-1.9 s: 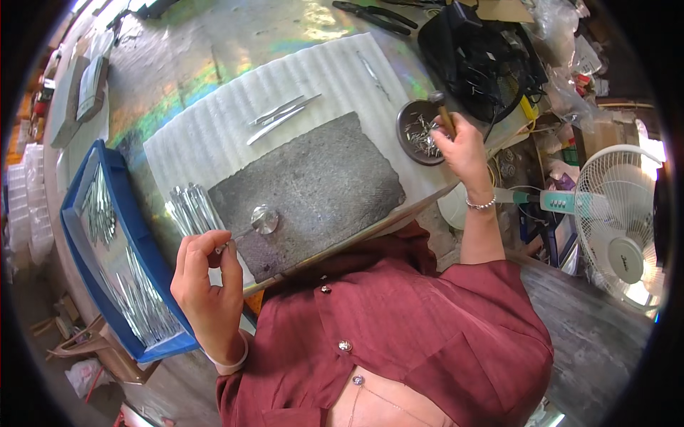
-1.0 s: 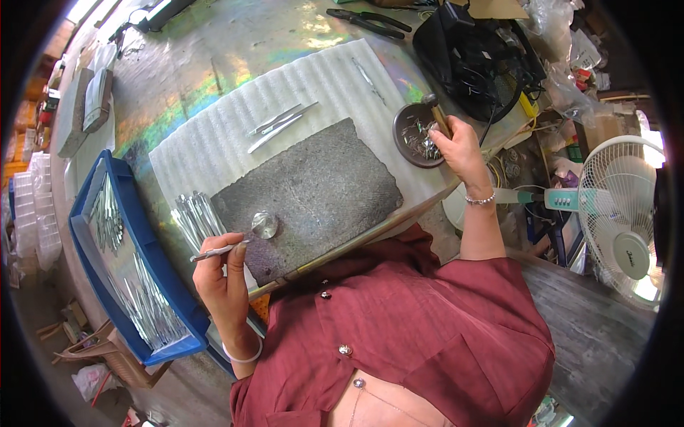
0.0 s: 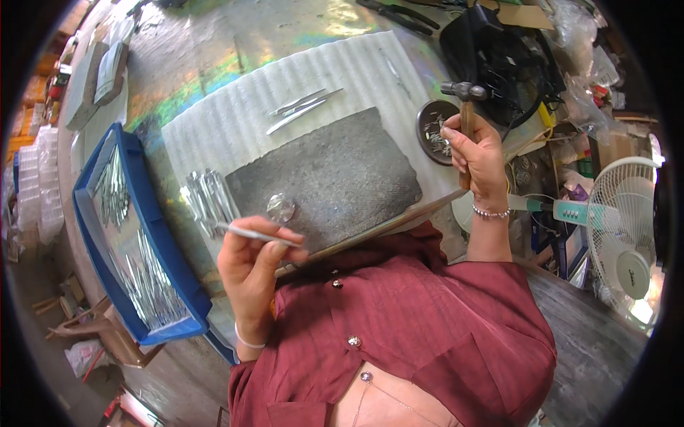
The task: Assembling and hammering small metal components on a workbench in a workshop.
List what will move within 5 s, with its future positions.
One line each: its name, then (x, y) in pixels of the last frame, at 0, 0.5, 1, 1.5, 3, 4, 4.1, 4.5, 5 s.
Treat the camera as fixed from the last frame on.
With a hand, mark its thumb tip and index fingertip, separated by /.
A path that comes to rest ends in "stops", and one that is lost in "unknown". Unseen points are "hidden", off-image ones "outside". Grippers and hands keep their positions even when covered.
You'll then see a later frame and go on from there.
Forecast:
ball-peen hammer with wooden handle: (467, 120) (320, 205) (317, 204) (319, 183) (292, 182) (205, 307) (197, 308) outside (211, 289)
tapered metal compass leg: (262, 236) (281, 210) (282, 214) (231, 221) (273, 231) (299, 215) (300, 214) (302, 216) (294, 215)
small metal pin: (441, 128) (324, 226) (313, 217) (267, 221) hidden (314, 215) (315, 215) (317, 216) (287, 220)
left hand: (277, 239)/(271, 225) (282, 215)/(296, 206) (280, 211)/(297, 208) (235, 220)/(244, 214) (279, 215)/(280, 210) (287, 219)/(287, 212) stops
right hand: (448, 130)/(449, 127) (329, 223)/(327, 210) (317, 219)/(324, 204) (330, 203)/(329, 182) (324, 196)/(316, 181) (363, 270)/(331, 229) (360, 270)/(328, 229) (415, 333)/(381, 302) (388, 276)/(356, 261)

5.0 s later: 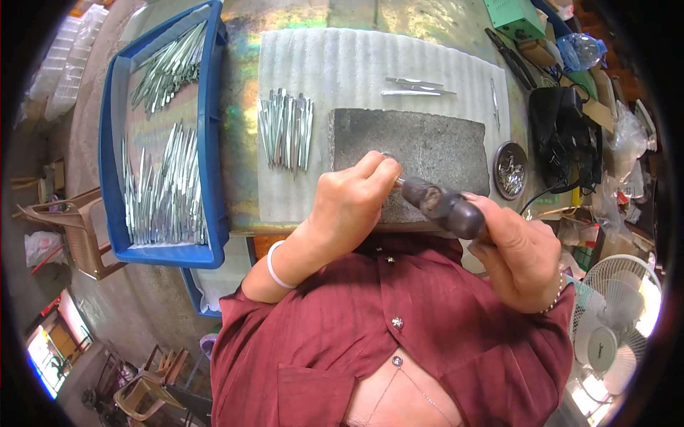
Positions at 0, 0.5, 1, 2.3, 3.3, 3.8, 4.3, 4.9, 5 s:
ball-peen hammer with wooden handle: (454, 216) (457, 151) stops
tapered metal compass leg: (397, 180) (335, 138) (352, 156) (416, 188) (425, 197) (423, 198) (425, 200) (412, 219) (413, 219)
metal drafting compass: (495, 102) (495, 102) (501, 103) (433, 199) (437, 189) (436, 187) (439, 192) (418, 216) (416, 217)
small metal pin: (406, 182) (386, 170) hidden hidden hidden hidden hidden hidden hidden
left hand: (383, 181)/(391, 178) (352, 144)/(369, 147) (370, 164)/(368, 140) (410, 201)/(410, 189) (414, 211)/(417, 205) (424, 211)/(420, 206) (426, 215)/(421, 209) (418, 213)/(403, 213) (420, 206)/(399, 209)
right hand: (504, 264)/(510, 241) (469, 178)/(471, 145) (503, 114)/(509, 102) (437, 191)/(437, 183) (432, 197)/(435, 186) (430, 196)/(436, 187) (427, 205)/(439, 192) (425, 185)/(429, 190) (424, 168)/(425, 180)

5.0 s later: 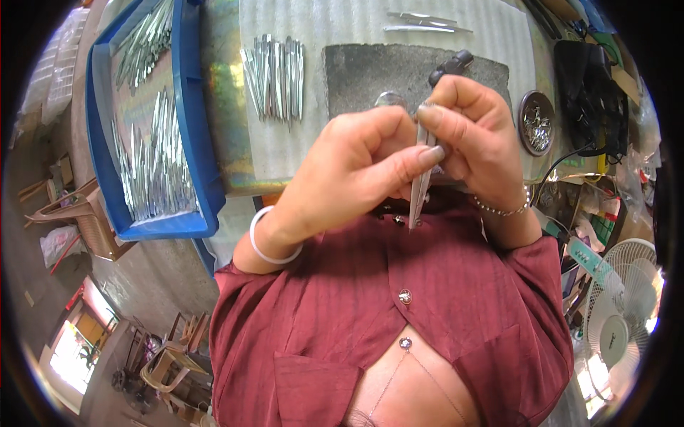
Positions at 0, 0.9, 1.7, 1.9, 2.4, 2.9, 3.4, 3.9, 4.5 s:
tapered metal compass leg: (420, 171) (427, 177) (445, 162) (443, 160) (397, 99) (373, 103) (433, 153) (417, 188) (424, 177)
metal drafting compass: (423, 168) (431, 180) (444, 166) (441, 167) (528, 69) (508, 50) stops
left hand: (428, 154)/(403, 159) (447, 161)/(423, 163) (467, 151)/(443, 151) (465, 152)/(445, 150) (398, 93)/(391, 91) (343, 85)/(337, 72) (422, 172)/(418, 162) (420, 196)/(411, 192) (427, 182)/(424, 176)
right hand: (430, 107)/(433, 122) (450, 110)/(447, 126) (473, 104)/(468, 118) (474, 105)/(470, 119) (540, 29)/(528, 32) (454, 133)/(447, 90) (437, 137)/(428, 128) (419, 156)/(418, 154) (422, 135)/(418, 140)

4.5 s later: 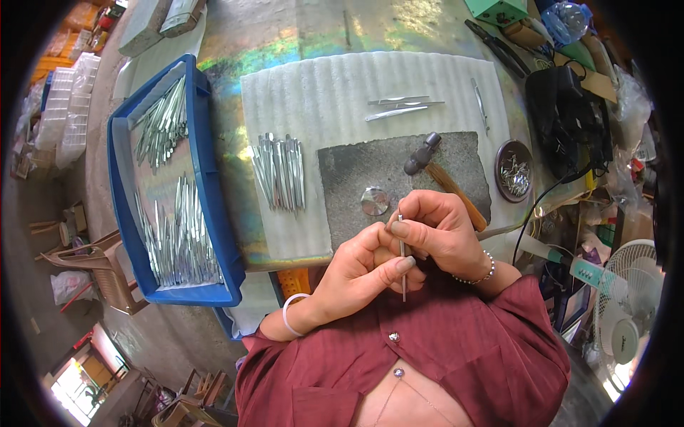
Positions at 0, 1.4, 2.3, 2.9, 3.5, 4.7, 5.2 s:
tapered metal compass leg: (403, 256) (374, 243) hidden hidden hidden hidden hidden
small metal pin: (400, 215) (365, 201) hidden hidden hidden hidden hidden
left hand: (406, 259)/(405, 253) (375, 247)/(383, 226) (404, 197)/(410, 168) (435, 220)/(442, 193) (422, 221)/(427, 199) (503, 297)/(530, 258) (529, 239)/(535, 224)
right hand: (397, 224)/(395, 227) (360, 214)/(359, 220) (335, 179)/(332, 188) (357, 195)/(352, 197) (348, 195)/(344, 199) (347, 179)/(337, 185) (387, 227)/(369, 226)

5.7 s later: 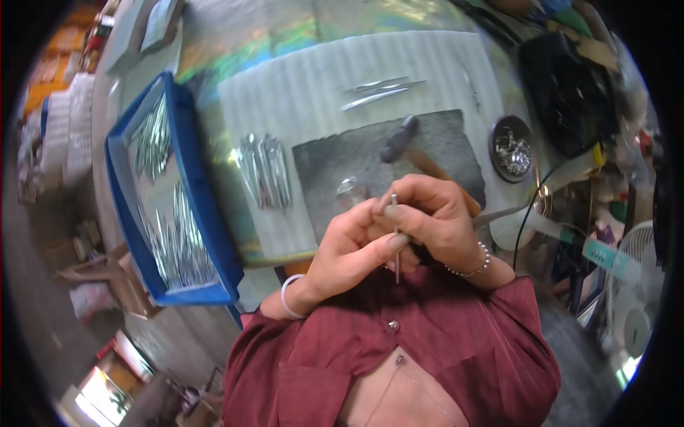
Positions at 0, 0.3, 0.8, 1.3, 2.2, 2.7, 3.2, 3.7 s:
tapered metal compass leg: (397, 239) (377, 229) (347, 202) (334, 199) (353, 213) (357, 212) (354, 214) (351, 223)
small metal pin: (394, 196) (376, 184) (345, 160) (331, 154) (360, 172) (360, 171) (356, 173) (361, 182)
left hand: (397, 234)/(404, 217) (378, 227)/(384, 217) (348, 207)/(351, 165) (333, 204)/(339, 172) (370, 224)/(351, 210) (359, 213)/(357, 208) (355, 216)/(357, 213) (368, 235)/(342, 221)
right hand: (392, 208)/(386, 211) (375, 203)/(367, 195) (348, 179)/(335, 154) (330, 168)/(321, 157) (356, 176)/(347, 178) (357, 182)/(350, 177) (351, 185)/(345, 178) (352, 195)/(346, 188)

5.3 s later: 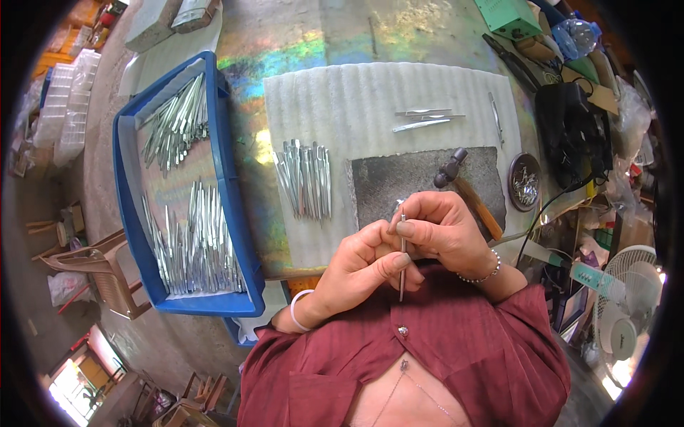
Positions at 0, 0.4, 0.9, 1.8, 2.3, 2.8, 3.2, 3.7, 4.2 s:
tapered metal compass leg: (403, 256) (407, 257) (377, 243) (366, 260) (335, 239) (298, 208) (331, 182) hidden hidden
small metal pin: (403, 215) (405, 212) (402, 202) (361, 216) hidden hidden hidden hidden hidden
tapered metal compass leg: (424, 112) (424, 112) (424, 112) (424, 112) (424, 112) (424, 112) (424, 112) (418, 107) (390, 132)
left hand: (402, 256)/(407, 247) (406, 255)/(410, 244) (361, 251)/(368, 232) (369, 272)/(370, 255) (303, 267)/(317, 246) (303, 197)/(301, 194) (333, 155)/(318, 146) (394, 113)/(386, 106) (349, 142)/(344, 135)
right hand: (403, 226)/(397, 227) (407, 226)/(399, 229) (399, 208)/(392, 216) (358, 226)/(362, 234) (367, 243)/(364, 240) (456, 208)/(460, 184) (467, 205)/(470, 170) (500, 197)/(507, 173) (517, 195)/(522, 177)

